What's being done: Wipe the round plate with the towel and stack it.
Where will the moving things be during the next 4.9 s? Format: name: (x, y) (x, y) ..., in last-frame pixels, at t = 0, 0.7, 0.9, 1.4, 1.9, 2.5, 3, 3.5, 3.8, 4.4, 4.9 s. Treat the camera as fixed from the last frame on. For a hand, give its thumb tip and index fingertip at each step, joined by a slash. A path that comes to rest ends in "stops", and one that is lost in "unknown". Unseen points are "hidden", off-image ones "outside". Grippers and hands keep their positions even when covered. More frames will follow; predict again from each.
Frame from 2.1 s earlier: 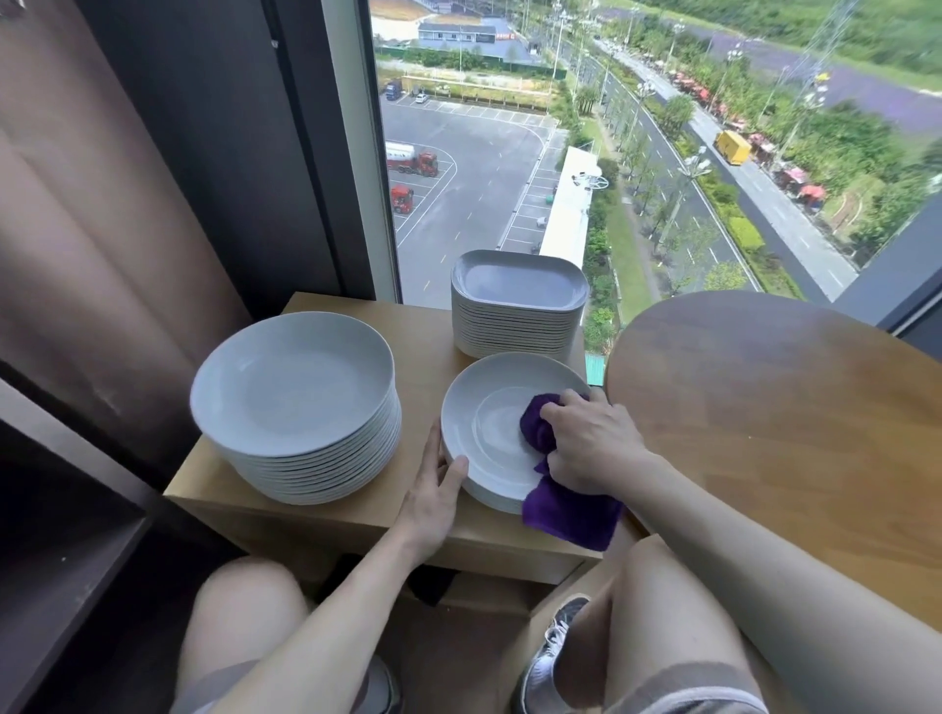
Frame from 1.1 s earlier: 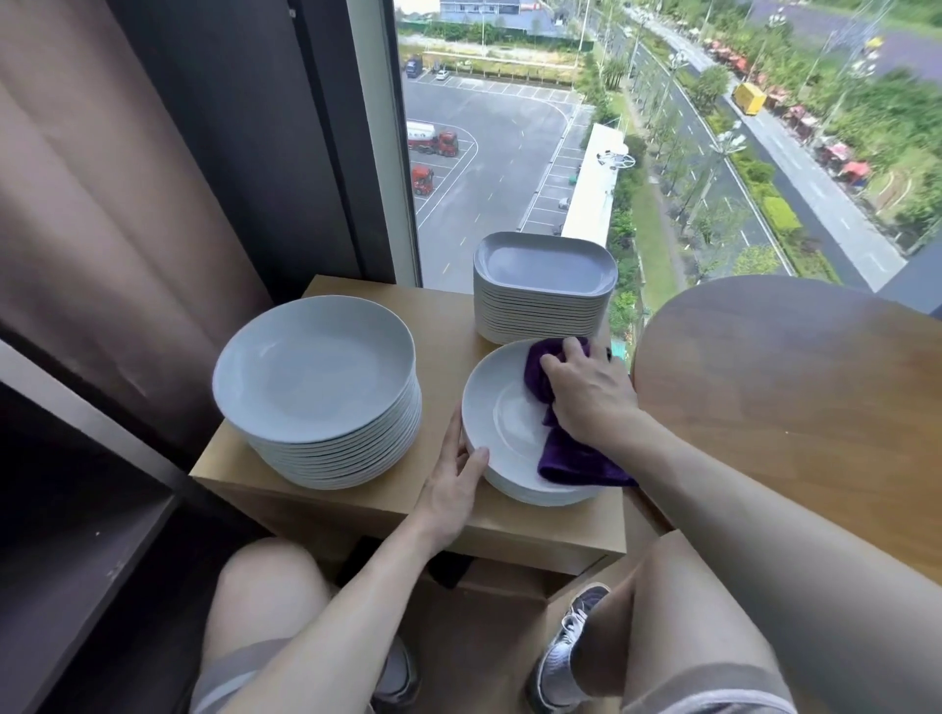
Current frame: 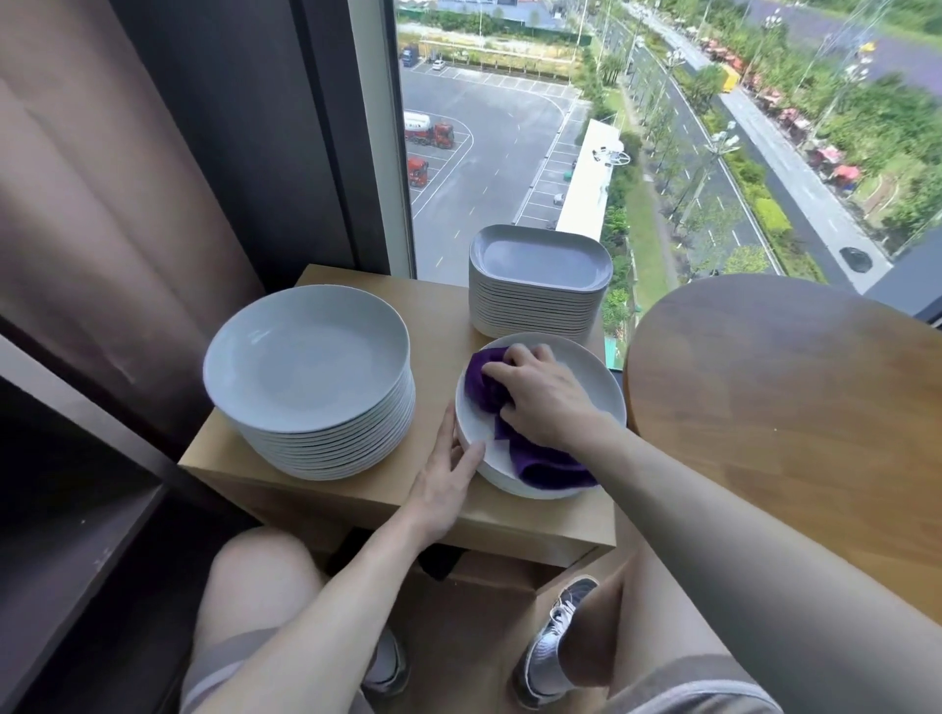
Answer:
purple towel: (518, 428) (553, 468) (526, 454) (567, 426) (539, 517) (554, 502) (562, 499) (536, 457) (463, 435) (451, 451) (484, 478)
round white plate: (540, 408) (540, 408) (540, 408) (540, 408) (540, 408) (541, 409) (543, 400) (471, 347) (331, 316) (290, 345) (312, 350)
left hand: (490, 437)/(460, 389) (489, 436)/(460, 389) (487, 434)/(465, 392) (487, 441)/(461, 395) (494, 441)/(465, 397) (474, 432)/(472, 382) (483, 408)/(483, 352) (398, 349)/(397, 292) (253, 349)/(246, 284) (215, 379)/(203, 327) (241, 399)/(250, 377)
right hand: (508, 403)/(487, 372) (560, 456)/(508, 444) (519, 429)/(478, 414) (561, 413)/(562, 380) (530, 471)/(517, 444) (560, 486)/(559, 440) (574, 470)/(579, 424) (553, 420)/(562, 369) (476, 396)/(482, 343) (460, 411)/(470, 364) (495, 443)/(498, 405)

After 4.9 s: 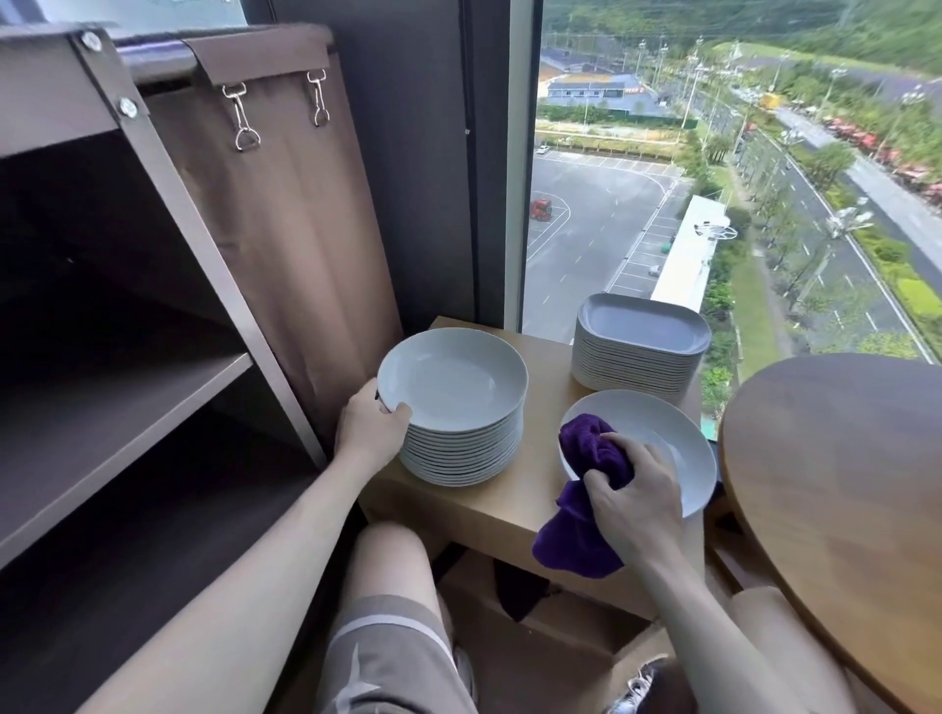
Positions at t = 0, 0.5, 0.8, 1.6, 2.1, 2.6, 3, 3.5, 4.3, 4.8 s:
purple towel: (583, 501) (640, 514) (650, 505) (609, 498) (647, 477) (628, 501) (611, 495) (656, 474) (625, 518) (632, 476)
left hand: (399, 409)/(406, 394) (522, 457)/(529, 441) (584, 475)/(555, 430) (585, 482)/(560, 422) (584, 484)/(559, 421) (589, 482)/(558, 419) (589, 478)/(561, 417) (586, 483)/(559, 421) (577, 465)/(559, 419) (588, 476)/(563, 419)
right hand: (595, 471)/(599, 439) (658, 488)/(663, 457) (658, 473)/(675, 439) (603, 495)/(585, 462) (630, 450)/(617, 410) (629, 509)/(616, 465) (593, 490)/(576, 449) (655, 453)/(643, 423) (607, 482)/(578, 464) (606, 444)/(601, 404)

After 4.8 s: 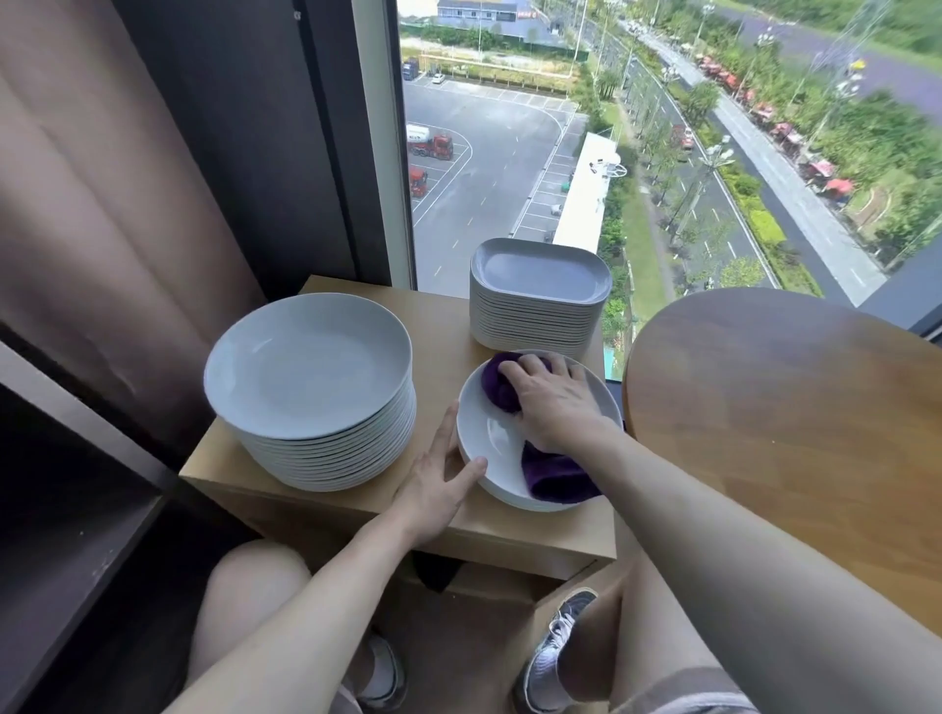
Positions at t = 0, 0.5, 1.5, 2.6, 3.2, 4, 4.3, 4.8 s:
purple towel: (539, 442) (557, 484) (561, 445) (515, 475) (530, 493) (578, 519) (585, 520) (580, 491)
left hand: (490, 456)/(459, 393) (484, 454)/(459, 395) (485, 457)/(457, 397) (491, 452)/(463, 396) (488, 457)/(456, 398) (479, 455)/(459, 476) (476, 453)/(460, 471) (474, 431)/(468, 437)
right hand: (511, 411)/(502, 366) (554, 461)/(547, 427) (554, 417)/(548, 380) (492, 431)/(487, 393) (538, 455)/(555, 434) (571, 500)/(570, 449) (583, 497)/(589, 452) (578, 468)/(600, 413)

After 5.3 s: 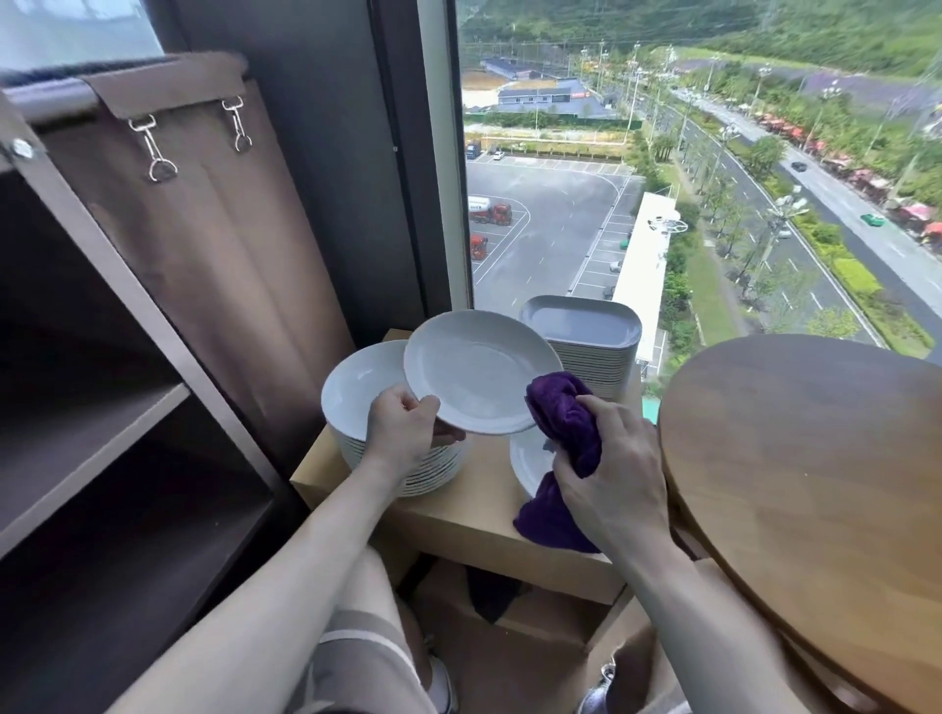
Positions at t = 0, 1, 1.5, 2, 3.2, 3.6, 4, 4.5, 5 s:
purple towel: (561, 465) (507, 488) (523, 498) (581, 498) (584, 476) (592, 497) (564, 526) (572, 481) (586, 519)
round white plate: (483, 371) (383, 381) (392, 386) stops
left hand: (430, 402)/(423, 411) (340, 414)/(343, 432) (352, 430)/(354, 450) (512, 467)/(493, 460) (525, 483)/(507, 430) (526, 481)/(510, 427) (533, 475)/(508, 430) (525, 482)/(506, 434) (521, 483)/(513, 431)
right hand: (558, 451)/(579, 398) (502, 466)/(520, 418) (518, 480)/(534, 436) (580, 473)/(597, 435) (563, 437)/(561, 411) (588, 469)/(604, 452) (555, 503)/(544, 478) (557, 445)/(560, 419) (586, 483)/(602, 468)

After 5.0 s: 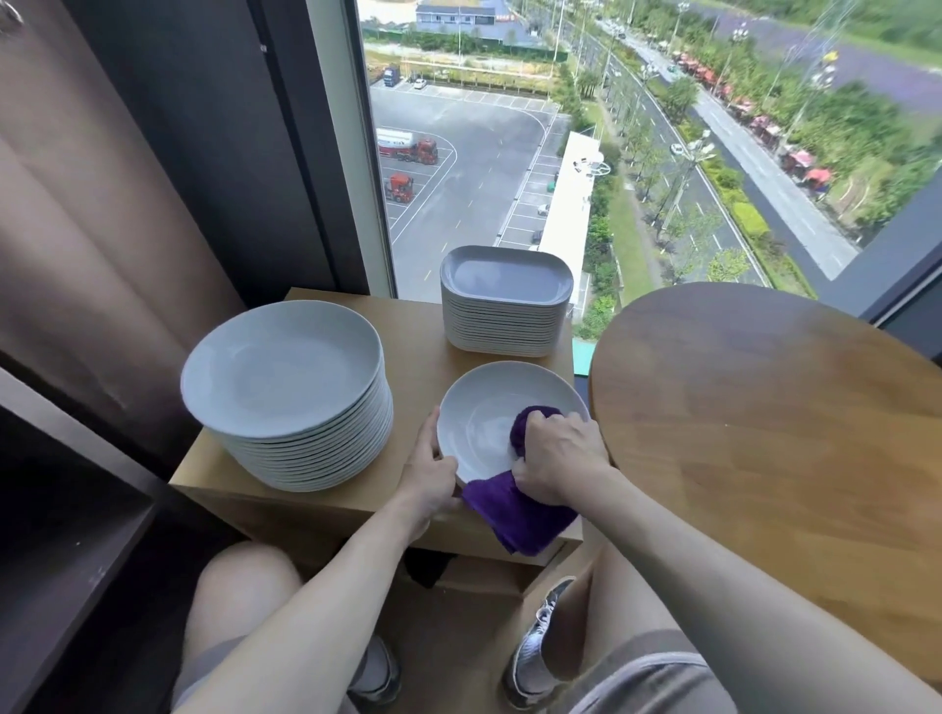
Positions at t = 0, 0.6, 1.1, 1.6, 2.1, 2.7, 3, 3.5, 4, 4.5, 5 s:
purple towel: (520, 492) (500, 511) (501, 452) (537, 463) (508, 504) (526, 446) (510, 479) (491, 491) (526, 459) (525, 528) (527, 516)
right hand: (519, 455)/(536, 436) (477, 473)/(473, 462) (479, 419)/(465, 383) (544, 429)/(535, 411) (484, 469)/(473, 441) (525, 411)/(517, 384) (513, 454)/(524, 422) (469, 458)/(460, 430) (524, 422)/(525, 397) (499, 483)/(504, 461) (530, 492)/(535, 449)

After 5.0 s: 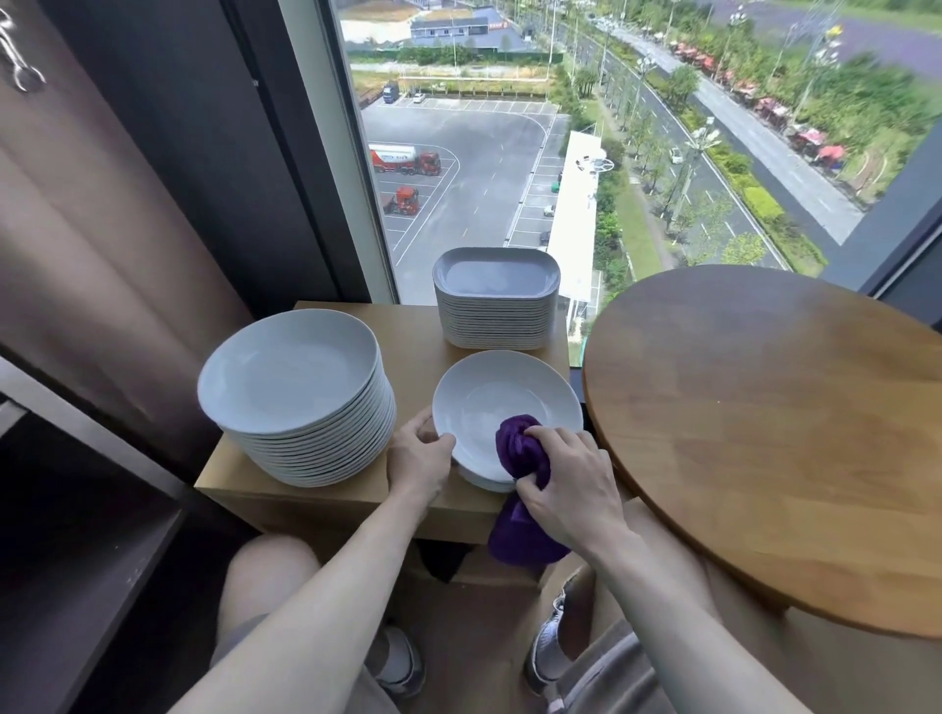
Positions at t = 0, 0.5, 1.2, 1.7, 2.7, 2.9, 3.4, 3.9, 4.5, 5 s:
purple towel: (524, 498) (534, 482) (455, 419) (424, 454) (486, 477) (505, 469) (505, 472) (495, 469) (532, 455) (510, 486)
round white plate: (506, 417) (499, 398) (300, 319) (277, 354) (294, 361) (284, 363) stops
left hand: (448, 441)/(436, 407) (445, 422)/(429, 386) (233, 362)/(217, 338) (219, 394)/(192, 372) (226, 410)/(199, 380) (240, 390)/(211, 366) (458, 453)/(418, 400) (460, 456)/(445, 397) (460, 449)/(442, 399) (466, 455)/(438, 395)
right hand: (526, 474)/(528, 434) (536, 458)/(540, 414) (458, 384)/(469, 332) (422, 416)/(429, 368) (485, 447)/(490, 408) (508, 438)/(514, 400) (490, 465)/(508, 407) (473, 455)/(453, 420) (524, 424)/(530, 399) (492, 467)/(471, 436)

